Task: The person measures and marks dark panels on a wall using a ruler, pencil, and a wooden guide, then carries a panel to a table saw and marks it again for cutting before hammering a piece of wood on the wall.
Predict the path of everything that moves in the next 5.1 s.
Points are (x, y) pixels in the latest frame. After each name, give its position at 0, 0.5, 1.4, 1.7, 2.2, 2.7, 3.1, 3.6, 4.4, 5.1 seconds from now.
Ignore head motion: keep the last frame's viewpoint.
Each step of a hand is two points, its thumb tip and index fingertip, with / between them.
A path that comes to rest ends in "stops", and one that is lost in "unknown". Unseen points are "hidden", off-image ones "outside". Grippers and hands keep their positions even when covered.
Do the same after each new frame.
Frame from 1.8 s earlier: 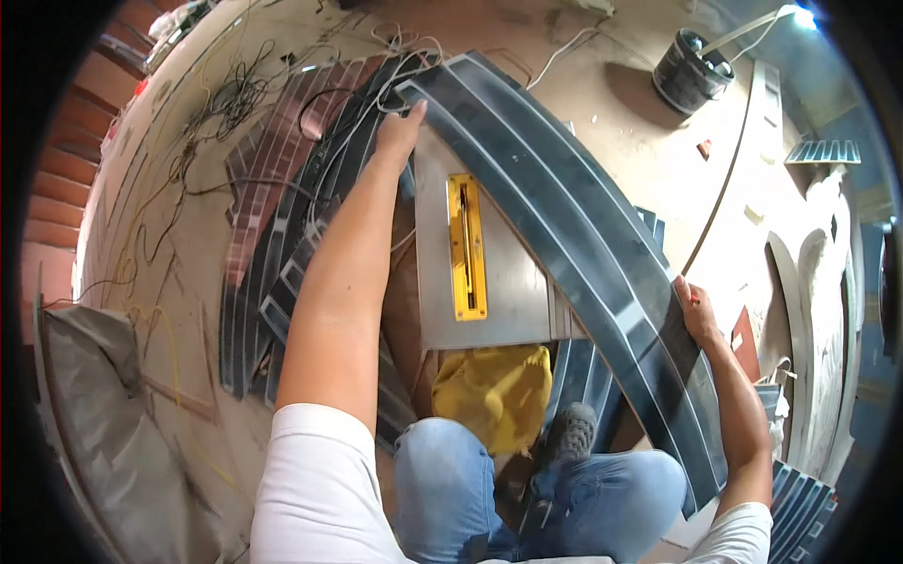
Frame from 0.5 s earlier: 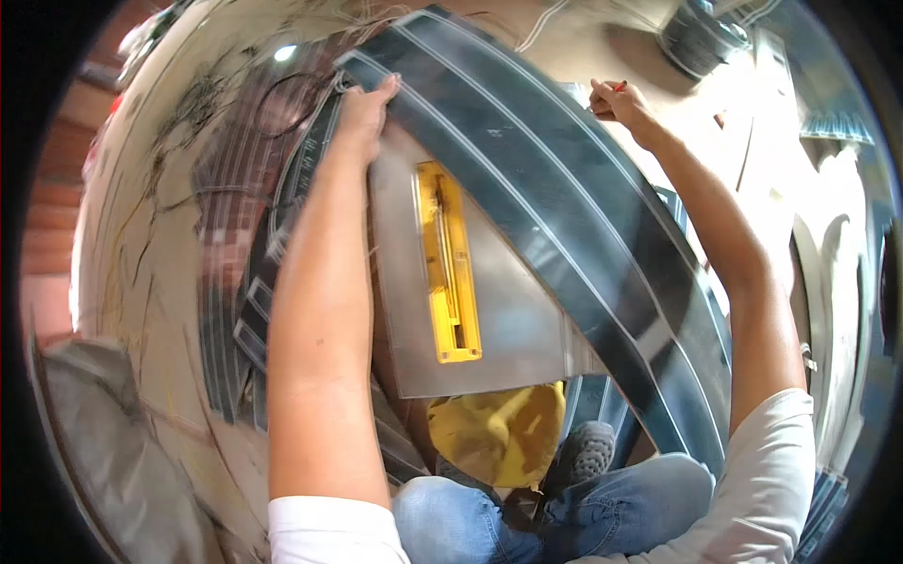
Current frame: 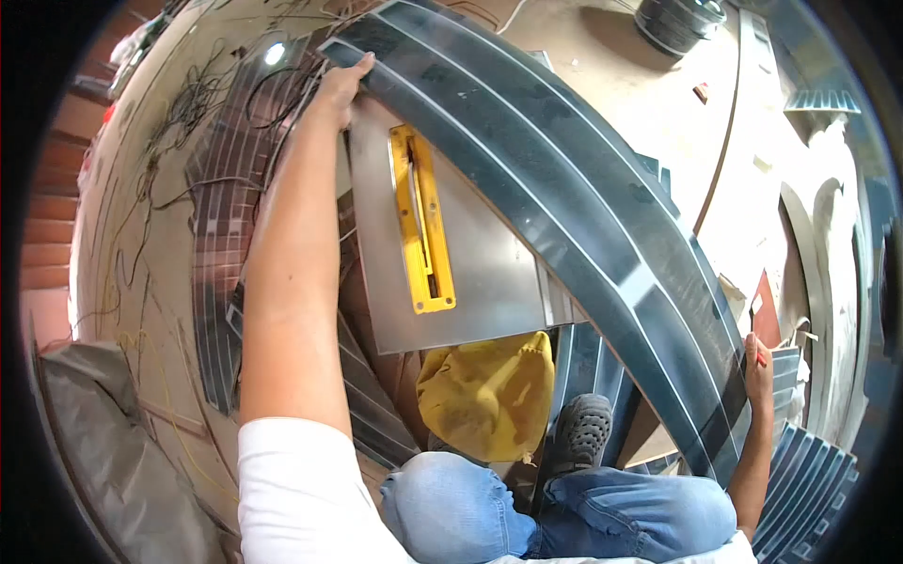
long dark striped panel: (578, 204) (567, 200) (549, 211) (550, 206) (550, 207) (553, 214) (547, 223) (546, 228) (551, 252) (557, 282)
red pencil: (761, 358) (755, 357) (738, 388) (738, 388) (734, 392) (733, 397) (730, 397) (728, 403) (728, 416) (724, 427)
left hand: (375, 55)/(371, 66) (369, 54)/(365, 61) (368, 57)/(365, 64) (370, 60)/(367, 66) (367, 62)/(365, 64) (369, 65)/(365, 64) (366, 70)/(364, 67) (362, 72)/(361, 70) (365, 89)/(360, 82) (365, 112)/(362, 104)
right hand: (753, 331)/(746, 347) (743, 330)/(739, 355) (732, 360)/(725, 382) (730, 363)/(725, 383) (729, 366)/(723, 386) (728, 371)/(723, 392) (726, 372)/(722, 394) (724, 377)/(719, 399) (723, 391)/(719, 410) (723, 403)/(717, 419)

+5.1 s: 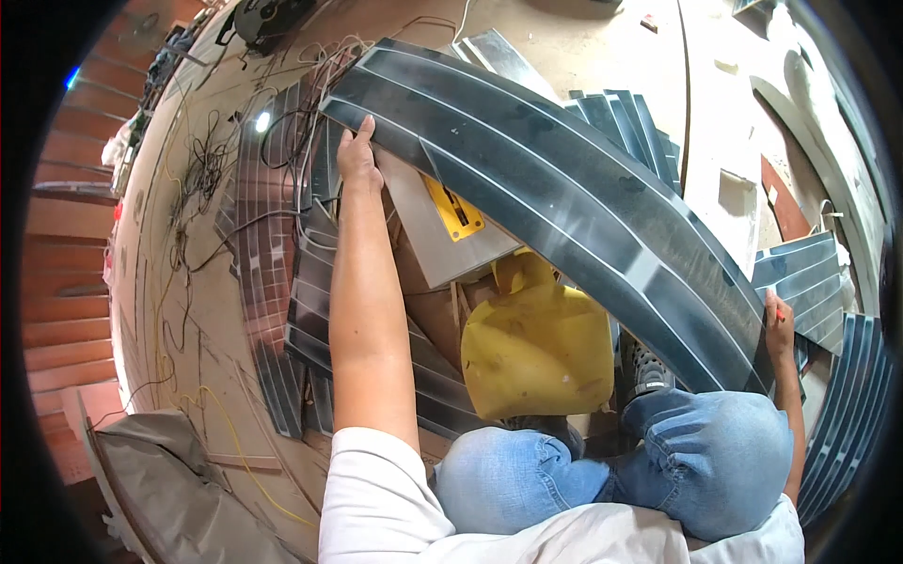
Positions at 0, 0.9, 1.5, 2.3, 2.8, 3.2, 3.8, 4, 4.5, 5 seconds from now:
long dark striped panel: (571, 204) (570, 213) (574, 222) (574, 250) (579, 260) (581, 270) (588, 287) (584, 295) (596, 295) (628, 308)
red pencil: (780, 316) (781, 321) (785, 332) (784, 359) (785, 371) (782, 381) (783, 400) (781, 405) (789, 406) hidden
left hand: (369, 114)/(364, 112) (368, 122)/(364, 117) (377, 137)/(373, 142) (386, 166)/(382, 167) (391, 177)/(388, 178) (393, 188)/(391, 189) (415, 218)/(411, 221) (414, 225)/(411, 230) (421, 238)/(417, 243) (423, 262)/(422, 265)
right hand: (770, 291)/(771, 311) (772, 296)/(773, 315) (775, 311)/(776, 327) (778, 337)/(778, 354) (779, 348)/(780, 368) (777, 362)/(777, 383) (779, 382)/(776, 403) (779, 385)/(776, 405) (790, 386)/(787, 406) (794, 415)/(791, 429)

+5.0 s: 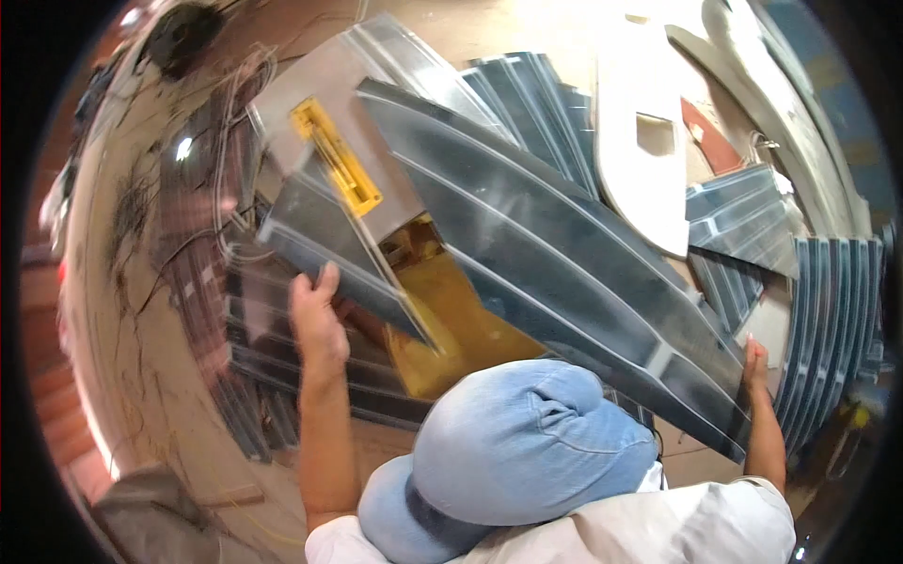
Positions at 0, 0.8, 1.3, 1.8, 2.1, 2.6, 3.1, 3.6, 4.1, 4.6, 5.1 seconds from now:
long dark striped panel: (571, 268) (598, 245) (559, 219) (559, 219) (559, 219) (559, 219) (559, 219) (559, 219) hidden hidden hidden
triangular dark panel piece: (332, 247) (271, 259) (254, 326) (347, 436) (331, 499) hidden hidden outside hidden hidden hidden
red pencil: hidden hidden (567, 89) (361, 31) (493, 30) (876, 310) (841, 275) hidden hidden hidden hidden
left hand: (342, 262)/(343, 265) (255, 293)/(252, 277) (264, 373)/(249, 362) (356, 504)/(328, 495) (379, 563)/(349, 541) unknown
right hand: (764, 345)/(764, 359) (716, 335)/(709, 348) (553, 73)/(551, 64) (344, 31)/(361, 40) (652, 235)/(642, 258) (878, 279)/(876, 317) (847, 253)/(821, 263) outside/(670, 9) unknown

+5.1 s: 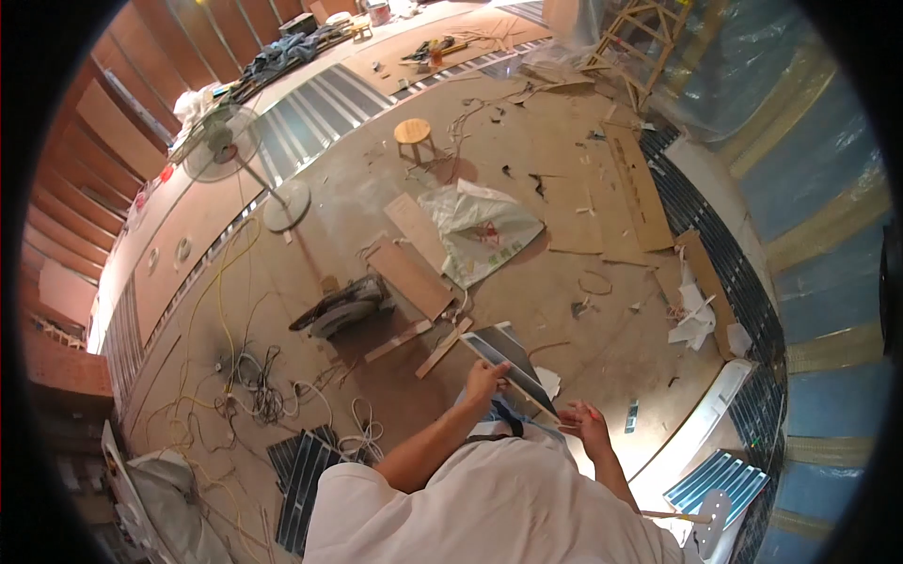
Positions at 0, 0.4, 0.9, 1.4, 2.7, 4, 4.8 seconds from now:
triangular dark panel piece: (508, 361) (565, 320) (630, 309) (711, 344) (769, 355) (819, 440) (818, 442)
red pencil: (590, 412) (603, 378) (645, 353) (713, 384) hidden hidden (817, 458)
left hand: (505, 365)/(504, 367) (561, 335)/(559, 337) (583, 324)/(573, 327) (692, 345)/(722, 341) (771, 348)/(765, 342) (821, 441)/(817, 438) (821, 423)/(819, 419)
right hand: (583, 403)/(571, 407) (595, 370)/(587, 368) (639, 353)/(631, 348) (711, 380)/(704, 376) (751, 445)/(748, 443) (817, 450)/(812, 449) (819, 454)/(817, 456)

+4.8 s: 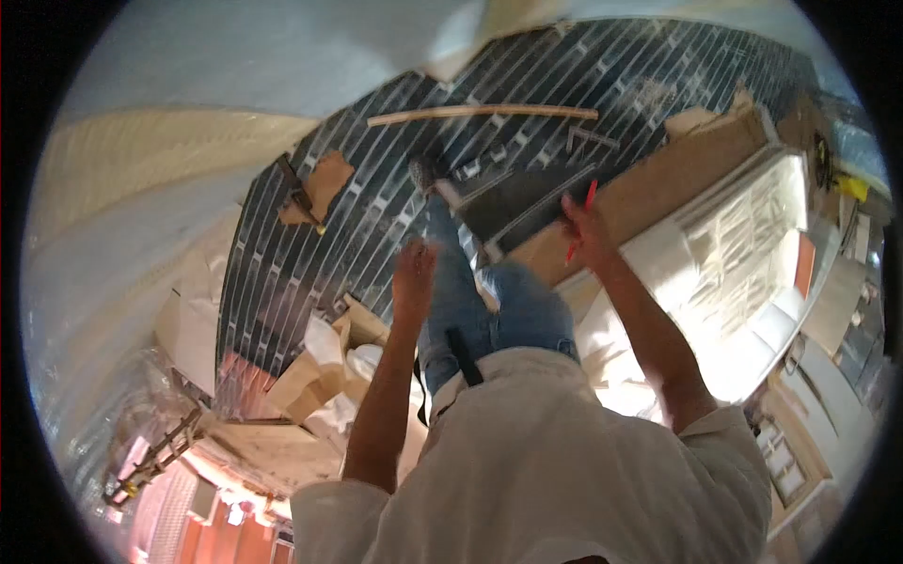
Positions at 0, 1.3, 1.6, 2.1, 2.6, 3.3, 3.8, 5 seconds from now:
triangular dark panel piece: (515, 202) (455, 68) stops
red pencil: (583, 219) (487, 65) (484, 67) (483, 67) (484, 63) (482, 59) (477, 56) (470, 55)
left hand: (434, 247)/(420, 236) (439, 75)/(436, 81) (437, 75)/(433, 80) (424, 76)/(421, 66) (427, 75)/(417, 65) stops
right hand: (568, 193)/(572, 203) (471, 59)/(477, 61) (470, 58)/(476, 61) (469, 59)/(474, 61) (467, 61)/(471, 63) stops

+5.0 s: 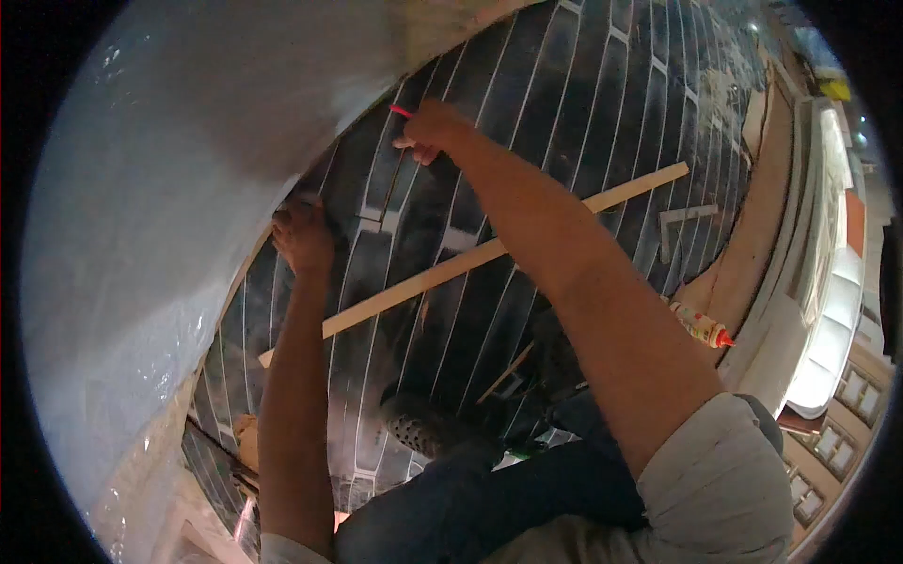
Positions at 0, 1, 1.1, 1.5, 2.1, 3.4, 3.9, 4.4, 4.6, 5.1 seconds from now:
triangular dark panel piece: (361, 172) (368, 172) (359, 179) (353, 178) (361, 173) (349, 192) stops
red pencil: (406, 114) (454, 83) (442, 84) (433, 83) (436, 88) (545, 244) (570, 154) (549, 213) (532, 252) (471, 330)
thin wooden strip: (480, 255) (480, 255) (480, 255) (480, 255) (480, 255) (495, 268) (620, 180) (521, 255) (493, 257) (544, 302)
claw hammer: (246, 484) (246, 484) (246, 484) (246, 484) (246, 484) (246, 484) (246, 484) (246, 484) (257, 501) (268, 506)
left hand: (322, 199)/(294, 195) (314, 208)/(303, 196) (317, 206)/(298, 198) (333, 198)/(295, 193) (342, 200)/(304, 192) (437, 317)/(436, 294) (396, 461)/(384, 450) (282, 495)/(275, 499) (272, 467)/(267, 465) (304, 471)/(298, 474)
right hand: (397, 144)/(416, 148) (420, 96)/(431, 109) (417, 102)/(428, 112) (416, 107)/(430, 114) (419, 111)/(439, 117) (563, 229)/(547, 218) (561, 165)/(556, 159) (560, 208)/(560, 200) (540, 245)/(536, 228) (322, 468)/(318, 443)

